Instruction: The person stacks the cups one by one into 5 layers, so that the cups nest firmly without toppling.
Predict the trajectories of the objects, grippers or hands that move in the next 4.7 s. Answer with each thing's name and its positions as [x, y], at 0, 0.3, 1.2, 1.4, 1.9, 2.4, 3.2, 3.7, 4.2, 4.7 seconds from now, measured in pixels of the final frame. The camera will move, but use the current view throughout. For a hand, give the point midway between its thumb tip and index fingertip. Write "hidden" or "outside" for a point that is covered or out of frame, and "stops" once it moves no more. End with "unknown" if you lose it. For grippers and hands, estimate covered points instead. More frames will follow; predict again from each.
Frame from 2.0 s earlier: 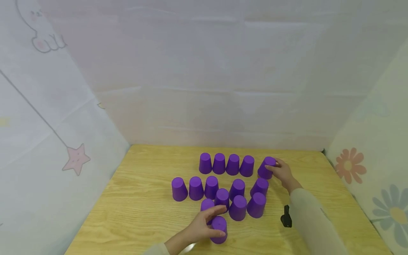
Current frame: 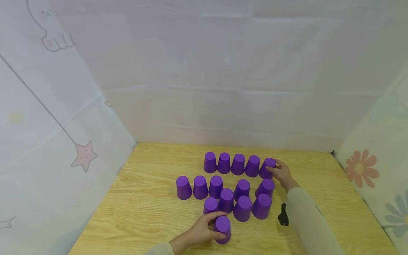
purple plastic cup: [222, 229] [222, 229] [224, 226] [225, 224] [225, 207] [222, 181] [222, 162] [224, 153] [226, 149] [229, 148]
left hand: [221, 225] [221, 225] [223, 220] [224, 217] [223, 201] [220, 174] [220, 155] [222, 147] [225, 142] [227, 142]
right hand: [265, 163] [267, 161] [272, 159] [273, 159] [276, 163] [278, 171] [277, 189] [274, 198] [267, 201] [261, 202]

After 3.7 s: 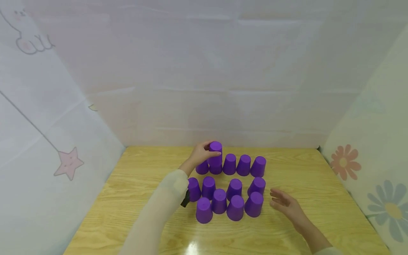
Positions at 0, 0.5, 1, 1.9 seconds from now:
purple plastic cup: [215, 154] [217, 149] [220, 149] [223, 150]
right hand: [266, 196] [259, 199] [254, 201] [249, 198]

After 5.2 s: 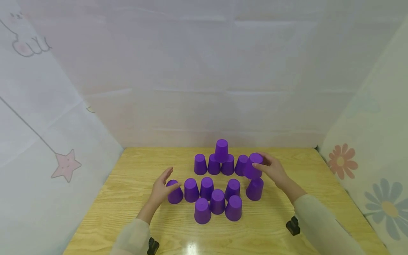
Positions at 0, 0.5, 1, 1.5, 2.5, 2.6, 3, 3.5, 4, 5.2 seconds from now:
purple plastic cup: [253, 166] [247, 159] [243, 154] [241, 151] stops
purple plastic cup: [175, 192] [175, 192] [174, 192] [174, 192] [172, 191] [172, 191] [171, 186] [169, 174] [176, 163] [196, 150]
left hand: [171, 175] [169, 180] [170, 184] [169, 186] [167, 185] [166, 185] [165, 180] [163, 167] [171, 157] [192, 143]
right hand: [249, 159] [243, 151] [239, 147] [237, 144] [235, 144] [236, 144] [239, 144] [242, 148] [245, 159] [236, 194]

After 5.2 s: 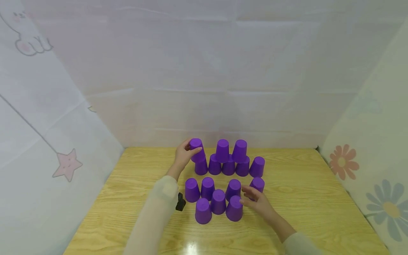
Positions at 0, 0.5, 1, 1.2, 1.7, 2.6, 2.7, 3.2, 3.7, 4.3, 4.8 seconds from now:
purple plastic cup: [197, 150] [201, 149] [205, 150] stops
purple plastic cup: [235, 208] [235, 208] [234, 208] [234, 208] [235, 208] [236, 208] [237, 208] [240, 205] [242, 200] [248, 187] [250, 177]
left hand: [193, 143] [197, 142] [202, 143] [202, 143] [203, 143] [199, 142] [198, 143] [192, 145] [188, 152] [188, 168] [194, 186]
right hand: [237, 194] [232, 200] [230, 201] [229, 202] [230, 202] [231, 200] [231, 200] [236, 198] [239, 194] [243, 182] [246, 171]

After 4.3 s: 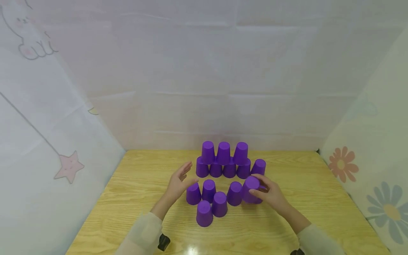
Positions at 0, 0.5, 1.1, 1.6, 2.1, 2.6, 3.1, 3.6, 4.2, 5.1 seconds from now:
purple plastic cup: [250, 190] [252, 179] [258, 169] [258, 164] [259, 158] [257, 155] stops
purple plastic cup: [204, 213] [204, 213] [204, 213] [204, 213] [205, 213] [205, 213] [206, 213] [205, 213] [204, 210] [202, 197]
left hand: [189, 170] [195, 188] [200, 201] [201, 204] [200, 205] [201, 206] [201, 206] [202, 207] [200, 203] [198, 190]
right hand: [245, 184] [248, 173] [254, 161] [255, 155] [255, 150] [252, 148] [252, 147] [252, 147] [255, 149] [257, 157]

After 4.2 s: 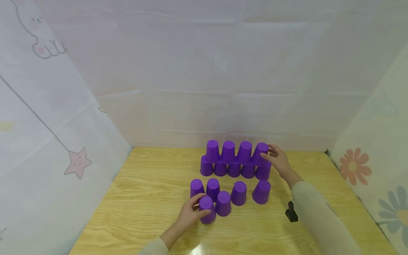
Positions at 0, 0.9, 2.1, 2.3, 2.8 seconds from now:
purple plastic cup: [207, 210] [205, 196] [205, 161] [207, 156] [212, 149]
left hand: [203, 202] [201, 189] [201, 152] [203, 148] [208, 141]
right hand: [260, 149] [262, 157] [249, 172] [244, 176] [232, 186]

